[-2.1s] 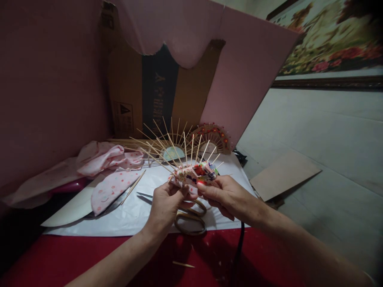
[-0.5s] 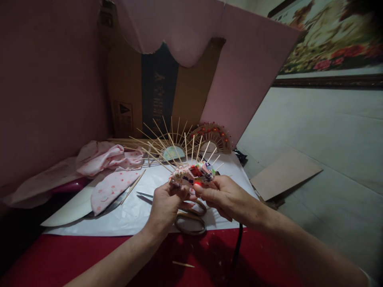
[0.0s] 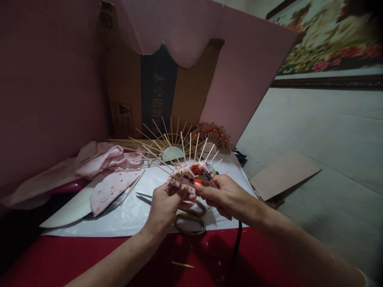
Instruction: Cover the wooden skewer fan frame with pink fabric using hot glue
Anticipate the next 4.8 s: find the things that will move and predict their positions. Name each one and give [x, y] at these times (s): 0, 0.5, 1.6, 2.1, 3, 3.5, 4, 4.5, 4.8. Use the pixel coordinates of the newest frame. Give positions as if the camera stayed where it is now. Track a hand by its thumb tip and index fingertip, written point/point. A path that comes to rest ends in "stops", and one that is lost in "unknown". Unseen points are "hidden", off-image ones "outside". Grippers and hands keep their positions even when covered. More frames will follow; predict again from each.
skewer fan frame with cardboard base and pink fabric: [181, 178] [181, 178] [181, 178] [181, 178] [181, 178] [181, 177] [171, 161] [177, 165] [181, 167]
floral patterned hot glue gun: [204, 172] [203, 174] [205, 173] [204, 174] [207, 173] [208, 171] [242, 176] [225, 190] [227, 191]
left hand: [192, 185]/[189, 186] [193, 185]/[190, 185] [192, 184]/[190, 184] [193, 185]/[191, 184] [193, 185]/[188, 185] [193, 185]/[190, 185] [168, 169]/[167, 171] [174, 173]/[173, 175] [177, 174]/[175, 176]
right hand: [193, 185]/[210, 202] [192, 187]/[209, 203] [195, 186]/[212, 203] [195, 187]/[212, 203] [198, 186]/[216, 203] [200, 180]/[208, 200] [241, 189]/[238, 185] [226, 197]/[228, 194] [228, 198]/[229, 186]

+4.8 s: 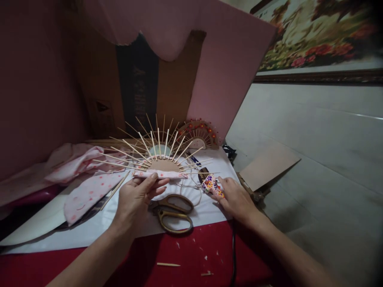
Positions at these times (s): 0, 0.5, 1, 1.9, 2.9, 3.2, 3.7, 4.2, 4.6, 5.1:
skewer fan frame with cardboard base and pink fabric: [163, 166] [172, 169] [198, 159] [204, 163] [199, 171] stops
floral patterned hot glue gun: [214, 187] [221, 193] stops
long wooden skewer: hidden hidden hidden [137, 163] [159, 181] stops
left hand: [159, 174]/[157, 176] [168, 180]/[165, 178] [133, 181]/[139, 182] [142, 161]/[138, 168] [171, 178]/[166, 181] stops
right hand: [214, 193]/[215, 181] [170, 180]/[163, 179] [197, 164]/[197, 165] [203, 166]/[198, 170] [191, 179]/[191, 180] [191, 180]/[190, 180] [191, 180]/[190, 181] [191, 181]/[190, 182] stops

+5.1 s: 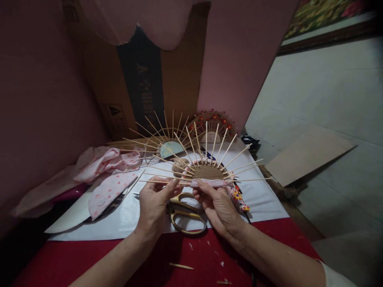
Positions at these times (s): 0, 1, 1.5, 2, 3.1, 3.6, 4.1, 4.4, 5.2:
left hand: [178, 179]/[172, 182] [180, 179]/[181, 182] [181, 179]/[181, 183] [180, 179]/[180, 183] [181, 180]/[179, 185] [181, 181]/[179, 186] [180, 180]/[181, 185] stops

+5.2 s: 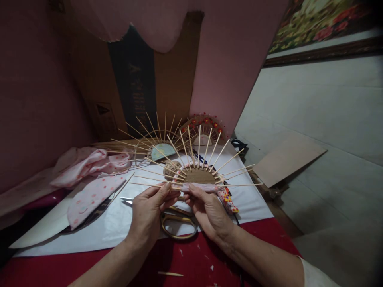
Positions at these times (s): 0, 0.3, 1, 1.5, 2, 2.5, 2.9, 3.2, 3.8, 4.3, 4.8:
skewer fan frame with cardboard base and pink fabric: [199, 176] [198, 177] [198, 174] [203, 171] [204, 172] [204, 172] [203, 172] [204, 171] [202, 172] [204, 169] [205, 170]
long wooden skewer: [158, 187] [158, 186] [158, 185] [164, 183] [164, 183] [163, 184] [161, 182] [160, 178] stops
left hand: [171, 184]/[173, 186] [171, 183]/[173, 185] [171, 183]/[174, 186] [187, 194]/[181, 186] [187, 192]/[183, 187] [189, 197]/[182, 188] [188, 196]/[182, 187] [188, 197]/[182, 189] [180, 196]/[180, 190] [184, 197]/[181, 191] [174, 190]/[175, 188]
right hand: [190, 187]/[190, 184] [191, 187]/[190, 185] [191, 184]/[190, 185] [195, 180]/[193, 183] [195, 181]/[194, 182] [195, 182]/[194, 180] [195, 180]/[196, 182] [198, 178]/[197, 182] [197, 180]/[197, 184] [196, 179]/[197, 179] [199, 179]/[200, 182]

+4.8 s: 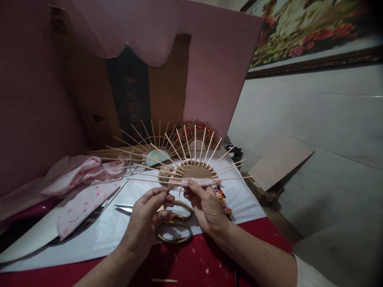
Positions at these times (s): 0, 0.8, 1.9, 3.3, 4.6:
skewer fan frame with cardboard base and pink fabric: [196, 171] [192, 175] [191, 176] [188, 179] [186, 181]
long wooden skewer: [154, 182] [151, 188] [151, 188] [146, 195] [138, 201]
left hand: [167, 191]/[169, 190] [170, 191]/[168, 196] [168, 192]/[168, 200] [170, 193]/[172, 196] [178, 195]/[181, 203]
right hand: [191, 180]/[192, 183] [186, 185]/[188, 185] [186, 185]/[188, 187] [181, 191]/[182, 189] [180, 193]/[178, 194]

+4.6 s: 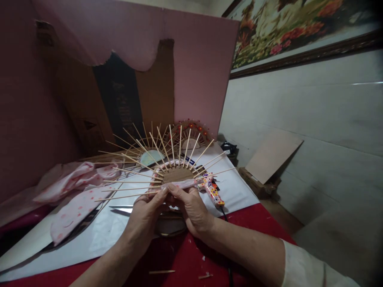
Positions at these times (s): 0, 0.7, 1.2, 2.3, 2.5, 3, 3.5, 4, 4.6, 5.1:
skewer fan frame with cardboard base and pink fabric: [177, 175] [157, 179] [131, 171] [133, 174] [134, 174] [131, 173] stops
long wooden skewer: [130, 196] [98, 209] [70, 190] [82, 178] [83, 178] [80, 180] [77, 181] [72, 186] [76, 187] [78, 186]
left hand: [170, 188]/[173, 195] [167, 185]/[174, 186] [138, 178]/[139, 180] [139, 181]/[139, 183] [140, 181]/[140, 184] [137, 180]/[138, 181] [136, 180]/[139, 180] [133, 179]/[135, 180] stops
right hand: [171, 185]/[170, 187] [168, 188]/[165, 191] [210, 165]/[189, 170] [189, 165]/[192, 169] [189, 165]/[192, 169] [192, 159]/[189, 165] [190, 162]/[190, 168] [194, 165]/[185, 161] [185, 175]/[184, 161] [185, 172]/[186, 162]

